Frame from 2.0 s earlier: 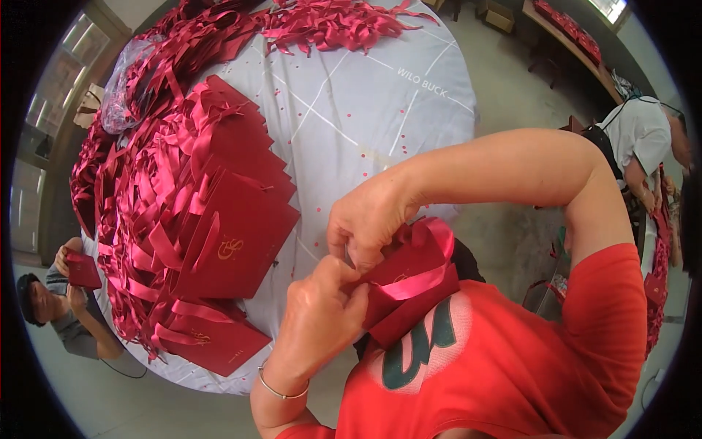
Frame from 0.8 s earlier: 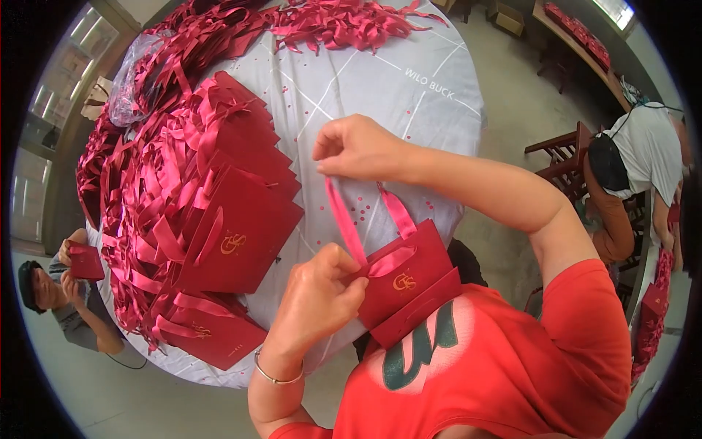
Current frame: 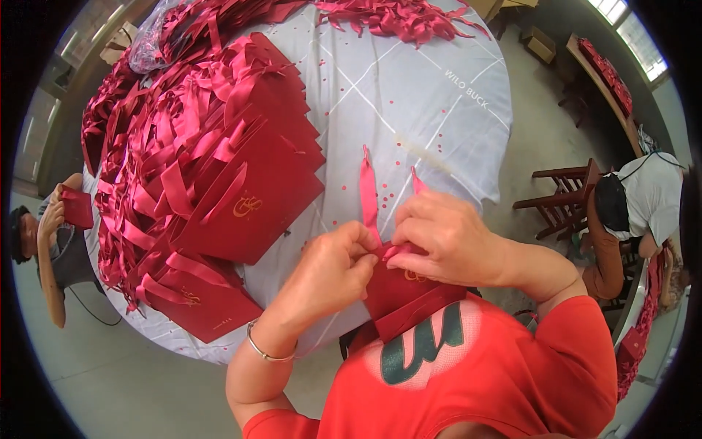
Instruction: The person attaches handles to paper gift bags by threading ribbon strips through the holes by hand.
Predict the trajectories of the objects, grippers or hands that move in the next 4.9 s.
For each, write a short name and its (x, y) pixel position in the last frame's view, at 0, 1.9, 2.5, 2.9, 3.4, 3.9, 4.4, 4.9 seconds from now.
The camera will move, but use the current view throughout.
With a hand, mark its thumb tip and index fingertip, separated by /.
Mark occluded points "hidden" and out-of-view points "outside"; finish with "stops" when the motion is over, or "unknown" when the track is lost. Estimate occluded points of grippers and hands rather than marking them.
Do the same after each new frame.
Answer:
red paper gift bag: (410, 289) (421, 273) (421, 273) (419, 275) (460, 191) (415, 206) stops
pink satin ribbon: (391, 251) (412, 240) (413, 238) (413, 236) (427, 153) (369, 128) (374, 136) (374, 137)
left hand: (369, 259)/(370, 253) (382, 258)/(387, 242) (383, 255)/(379, 241) (379, 249)/(381, 238) (360, 213)/(364, 196) (364, 213)/(352, 211) (364, 227)/(353, 230) (361, 226)/(352, 227)
right hand: (397, 262)/(407, 242) (398, 155)/(408, 158) (421, 199)/(433, 199) (440, 195)/(448, 196) (505, 183)/(499, 160) (426, 274)/(409, 247) (411, 42)/(420, 37) (401, 71)/(406, 78)

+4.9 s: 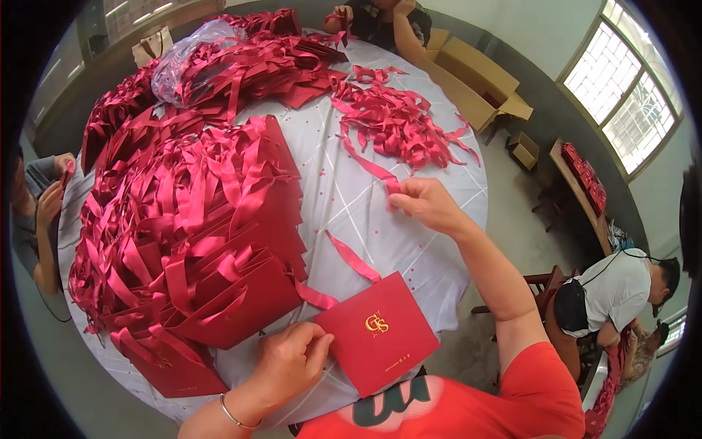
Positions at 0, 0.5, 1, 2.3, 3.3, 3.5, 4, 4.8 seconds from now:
red paper gift bag: (377, 333) (376, 338) (376, 338) (371, 338) (365, 340) (365, 345) (371, 358) (374, 364)
pink satin ribbon: (353, 259) (354, 271) (354, 271) (340, 271) (336, 268) (341, 271) (349, 278) (350, 281)
pink satin ribbon: (373, 168) (326, 312) (365, 336) (390, 323) (410, 332) (410, 344) (411, 343) (414, 369)
left hand: (329, 339)/(321, 338) (324, 318)/(345, 326) (312, 308)/(318, 314) (348, 346)/(347, 325) (354, 300)/(358, 294) (357, 309)/(361, 306) (363, 316)/(370, 315) (365, 321)/(377, 315)
right hand: (391, 199)/(394, 206) (353, 357)/(350, 352) (437, 375)/(428, 364) (385, 323)/(384, 318) (385, 334)/(396, 326) (388, 344)/(396, 339) (393, 334)/(396, 328) (392, 327)/(394, 323)

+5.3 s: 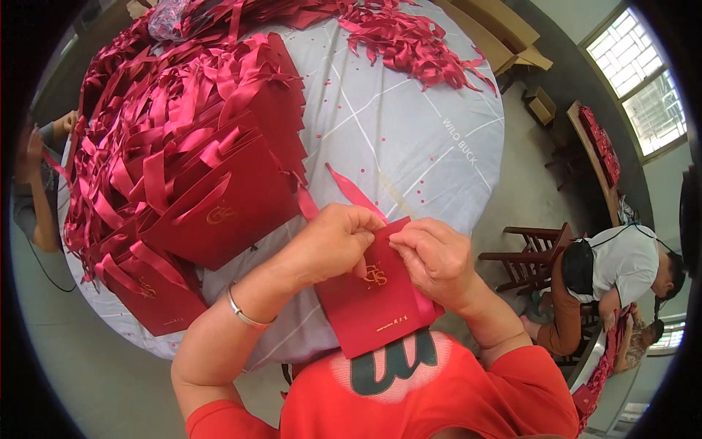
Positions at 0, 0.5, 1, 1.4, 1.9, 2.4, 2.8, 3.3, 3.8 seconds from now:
red paper gift bag: (378, 289) (378, 289) (389, 310) (386, 308) (385, 305) (386, 306) (382, 305) (386, 304) (388, 302)
pink satin ribbon: (354, 193) (351, 191) (374, 213) (368, 208) (325, 219) (325, 216) stops
pink satin ribbon: (422, 299) (420, 289) (421, 287) (417, 287) (410, 280) (408, 280) (405, 286) (412, 276) (436, 262)
left hand: (372, 236)/(385, 234) (380, 234)/(382, 230) (402, 270)/(390, 259) (400, 266)/(387, 255) (397, 259)/(387, 246) (396, 258)/(384, 246) (391, 251)/(385, 241) (392, 252)/(396, 238) (388, 249)/(392, 225)
right hand: (400, 243)/(401, 239) (397, 233)/(398, 228) (404, 252)/(424, 252) (393, 259)/(408, 260) (356, 173)/(363, 177) (364, 162)/(367, 168) (416, 231)/(418, 226) (422, 299)/(432, 297) (458, 284)/(454, 261)

